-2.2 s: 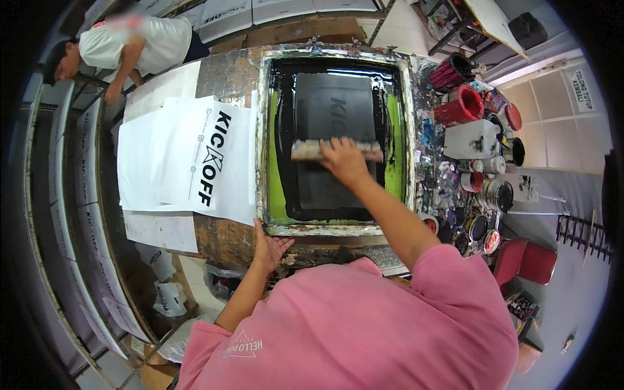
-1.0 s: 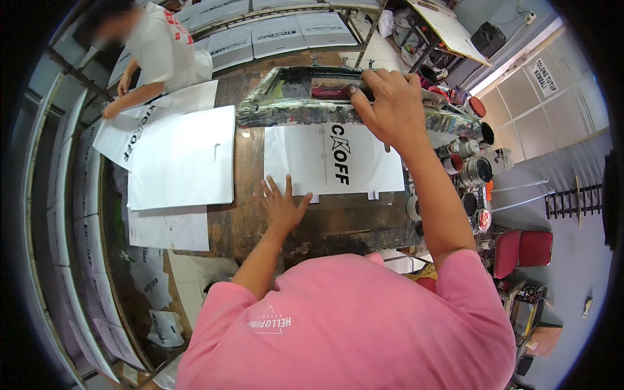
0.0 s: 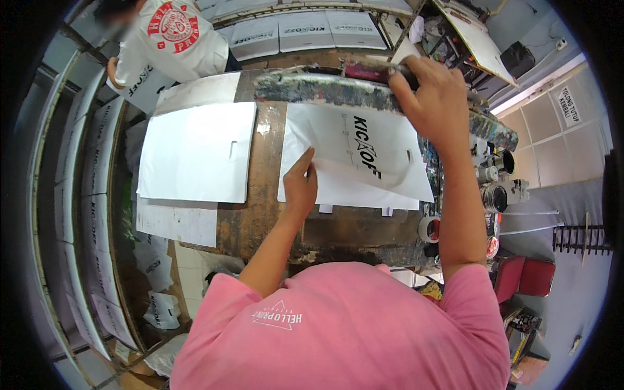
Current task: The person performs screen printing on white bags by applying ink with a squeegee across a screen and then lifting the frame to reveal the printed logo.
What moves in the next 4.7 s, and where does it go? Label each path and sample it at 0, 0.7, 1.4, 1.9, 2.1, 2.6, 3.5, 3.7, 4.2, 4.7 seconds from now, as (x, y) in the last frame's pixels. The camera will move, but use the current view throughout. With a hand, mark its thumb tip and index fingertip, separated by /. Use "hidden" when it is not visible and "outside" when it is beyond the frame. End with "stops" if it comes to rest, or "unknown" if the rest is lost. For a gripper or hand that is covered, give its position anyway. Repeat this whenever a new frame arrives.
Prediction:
wooden squeegee: (395, 75) (390, 100) (361, 218) (355, 155) (355, 119) (363, 203) (393, 107) (396, 91) (398, 82) (381, 96)
ink-stained screen printing frame: (380, 96) (378, 106) (356, 152) (356, 150) (356, 150) (356, 150) (387, 114) (387, 106) (387, 99) (375, 107)
white plastic bag: (353, 146) (215, 160) (204, 154) (204, 154) (204, 154) (204, 154) (204, 154) (204, 154) hidden hidden
white plastic bag: (353, 196) (353, 196) (353, 196) (353, 196) (353, 196) (353, 196) (353, 196) (353, 196) (345, 160) (219, 183)
left hand: (310, 166)/(310, 151) (153, 182)/(147, 170) (284, 209)/(309, 215) (281, 216)/(304, 227) (279, 218)/(302, 225) (282, 212)/(308, 217) (328, 218)/(301, 193) (328, 214)/(305, 190) (270, 185)/(263, 174) (192, 177)/(174, 172)
right hand: (394, 78)/(409, 73) (384, 101)/(399, 93) (349, 228)/(351, 213) (343, 164)/(344, 147) (341, 126)/(344, 116) (347, 205)/(355, 196) (378, 107)/(398, 104) (381, 91)/(399, 86) (386, 78)/(399, 73) (382, 105)/(396, 88)

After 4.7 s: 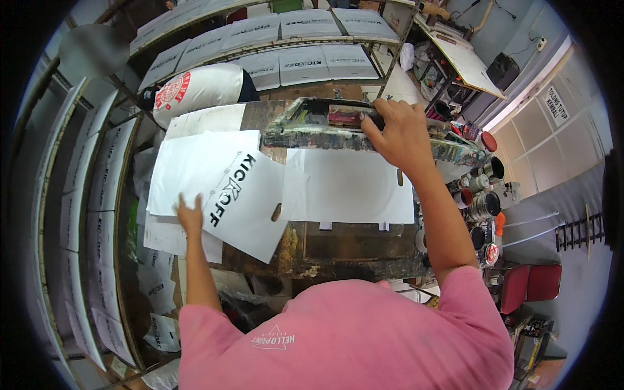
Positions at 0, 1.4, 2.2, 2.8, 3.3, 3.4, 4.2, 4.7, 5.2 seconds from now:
wooden squeegee: (372, 117) (354, 179) (366, 224) (380, 135) (379, 113) (380, 112) (375, 122) (379, 119) (378, 115)
ink-stained screen printing frame: (371, 129) (358, 176) (367, 173) (377, 140) (380, 129) stops
white plastic bag: (237, 195) (253, 84) (253, 84) (253, 84) (253, 84) (253, 84) hidden hidden hidden
white plastic bag: (349, 185) (349, 185) (349, 185) (349, 185) (349, 185) (349, 185) (349, 185) (364, 176) (305, 188)
left hand: (211, 192)/(194, 186) (288, 233)/(304, 244) (286, 222)/(312, 228) (330, 228)/(311, 205) unknown
right hand: (373, 124)/(385, 110) (340, 188)/(341, 174) (351, 232)/(358, 220) (363, 137)/(378, 133) (364, 112)/(380, 107) (365, 111)/(380, 107) (366, 126)/(381, 123) (366, 119)/(382, 115) (366, 117)/(381, 113)

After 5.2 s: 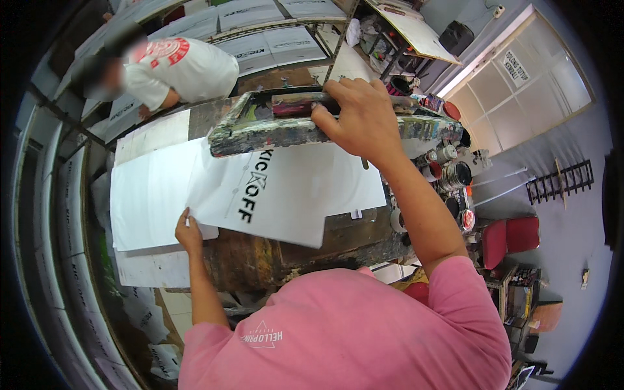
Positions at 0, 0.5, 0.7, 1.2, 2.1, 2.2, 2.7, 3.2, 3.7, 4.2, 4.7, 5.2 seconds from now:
wooden squeegee: (330, 103) (323, 104) (325, 105) (324, 108) (321, 218) (315, 195) (301, 127) (334, 212) (336, 127) (342, 87) (339, 77) (329, 102)
ink-stained screen printing frame: (333, 117) (331, 115) (330, 115) (331, 113) (312, 158) (312, 158) (312, 158) (312, 158) (331, 123) (333, 106) (332, 102) (335, 109)
white plastic bag: (258, 190) (257, 199) (174, 93) (174, 93) (174, 93) (174, 93) (174, 93) (174, 93) hidden hidden hidden hidden
white plastic bag: (351, 187) (351, 187) (351, 187) (351, 187) (351, 187) (351, 187) (351, 187) (351, 187) (351, 187) (351, 187) (325, 159) (208, 199)
left hand: (191, 218)/(185, 208) (277, 258)/(259, 240) (285, 269)/(267, 249) (297, 252)/(265, 221) (243, 242)/(266, 247) (244, 244)/(266, 249) (243, 246)/(263, 252) (242, 236)/(265, 230) (285, 221)/(265, 212) (302, 229)/(271, 213) (257, 204)/(248, 193) (155, 228)/(143, 212)
right hand: (315, 109)/(332, 100) (316, 110)/(329, 95) (318, 109)/(330, 94) (317, 116)/(330, 102) (312, 229)/(308, 211) (307, 209)/(303, 191) (286, 138)/(292, 131) (320, 222)/(320, 209) (315, 131)/(330, 119) (313, 89)/(335, 85) (306, 79)/(326, 75) (304, 106)/(322, 94)

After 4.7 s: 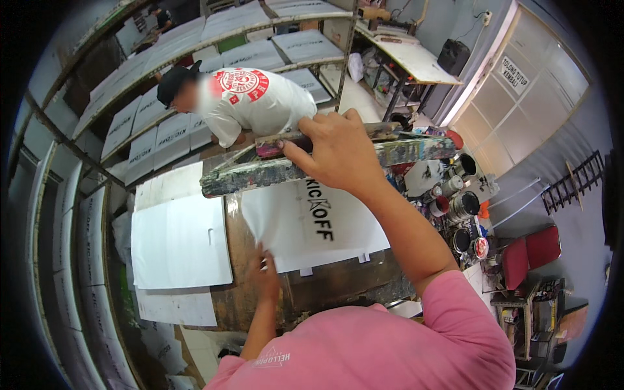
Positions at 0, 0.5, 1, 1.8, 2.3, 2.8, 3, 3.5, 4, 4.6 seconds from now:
wooden squeegee: (322, 139) (316, 164) (319, 164) (330, 212) (328, 229) (309, 164) (314, 178) (336, 270) (334, 258) (328, 181)
ink-stained screen printing frame: (327, 156) (331, 162) (334, 162) (317, 188) (319, 211) (319, 211) (319, 211) (319, 211) (320, 205) (324, 172)
white plastic bag: (314, 219) (224, 241) (237, 127) (237, 127) (237, 127) (237, 127) (237, 127) (237, 127) hidden hidden
left hand: (266, 253)/(258, 243) (174, 270)/(163, 255) (249, 286)/(237, 279) (204, 253)/(247, 236) (255, 286)/(277, 283) (259, 286)/(285, 291) (259, 286)/(286, 291) (260, 283)/(279, 286) (250, 282)/(266, 273) (304, 273)/(276, 259)
right hand: (289, 147)/(310, 138) (292, 171)/(310, 156) (293, 171)/(312, 157) (298, 226)/(310, 197) (324, 238)/(313, 225) (301, 172)/(295, 161) (303, 188)/(300, 175) (324, 280)/(320, 265) (318, 271)/(321, 260) (299, 193)/(315, 176)

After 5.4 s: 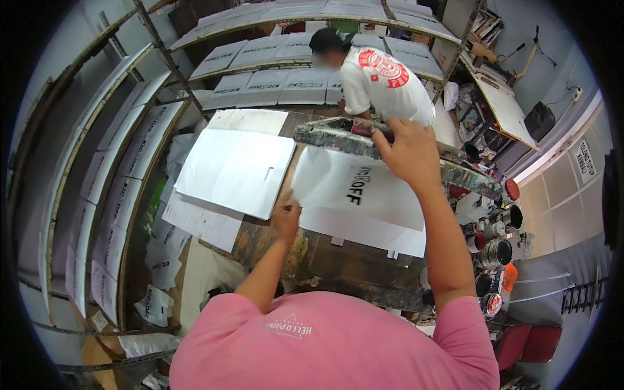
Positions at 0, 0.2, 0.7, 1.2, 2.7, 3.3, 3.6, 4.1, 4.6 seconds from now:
wooden squeegee: (395, 135) (393, 132) (391, 122) (374, 235) (365, 255) (400, 175) (399, 146) (401, 135) (395, 139)
ink-stained screen printing frame: (392, 151) (392, 146) (392, 141) (379, 194) (372, 196) (389, 171) (392, 157) (395, 148) (390, 154)
white plastic bag: (356, 187) (313, 196) (257, 188) (385, 116) (385, 116) (385, 116) (385, 116) hidden hidden
white plastic bag: (361, 229) (361, 229) (361, 229) (361, 229) (361, 229) (361, 229) (361, 229) (374, 197) (292, 200)
left hand: (294, 202)/(290, 190) (256, 205)/(247, 192) (235, 171)/(222, 162) (278, 222)/(302, 234) (293, 231)/(308, 245) (308, 209)/(310, 194) (338, 244)/(317, 222) (330, 197)/(323, 187) (242, 205)/(232, 191)
right hand: (376, 132)/(392, 129) (378, 127)/(393, 125) (381, 123)/(396, 115) (354, 239)/(362, 226) (350, 258)/(355, 248) (367, 172)/(384, 166) (374, 144)/(395, 142) (376, 132)/(395, 132) (384, 139)/(399, 136)

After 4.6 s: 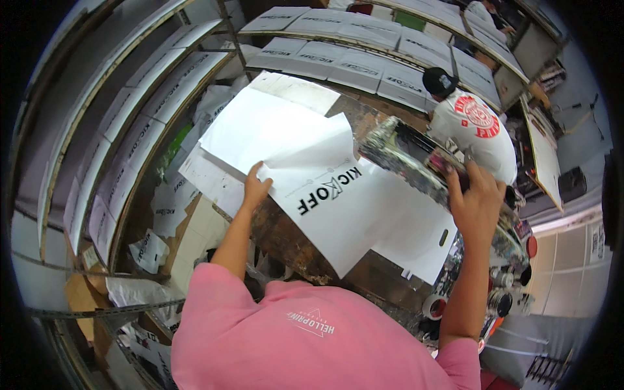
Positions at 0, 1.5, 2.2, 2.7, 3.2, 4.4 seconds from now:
wooden squeegee: (462, 174) (426, 167) (380, 264) (398, 258) (458, 187) (470, 167)
ink-stained screen printing frame: (444, 180) (402, 213) (402, 213) (413, 211) (440, 185) (445, 170)
white plastic bag: (327, 192) (268, 161) stops
white plastic bag: (414, 232) (414, 232) (414, 232) (414, 232) (414, 232) (283, 181)
left hand: (269, 180)/(261, 162) (311, 228)/(318, 245) (313, 227)/(315, 241) (308, 214)/(328, 225) (359, 245)/(345, 214) (227, 166)/(219, 148)
right hand: (452, 171)/(466, 171) (416, 167)/(417, 157) (366, 267)/(372, 249) (379, 258)/(391, 248) (447, 181)/(459, 182) (462, 165)/(472, 157)

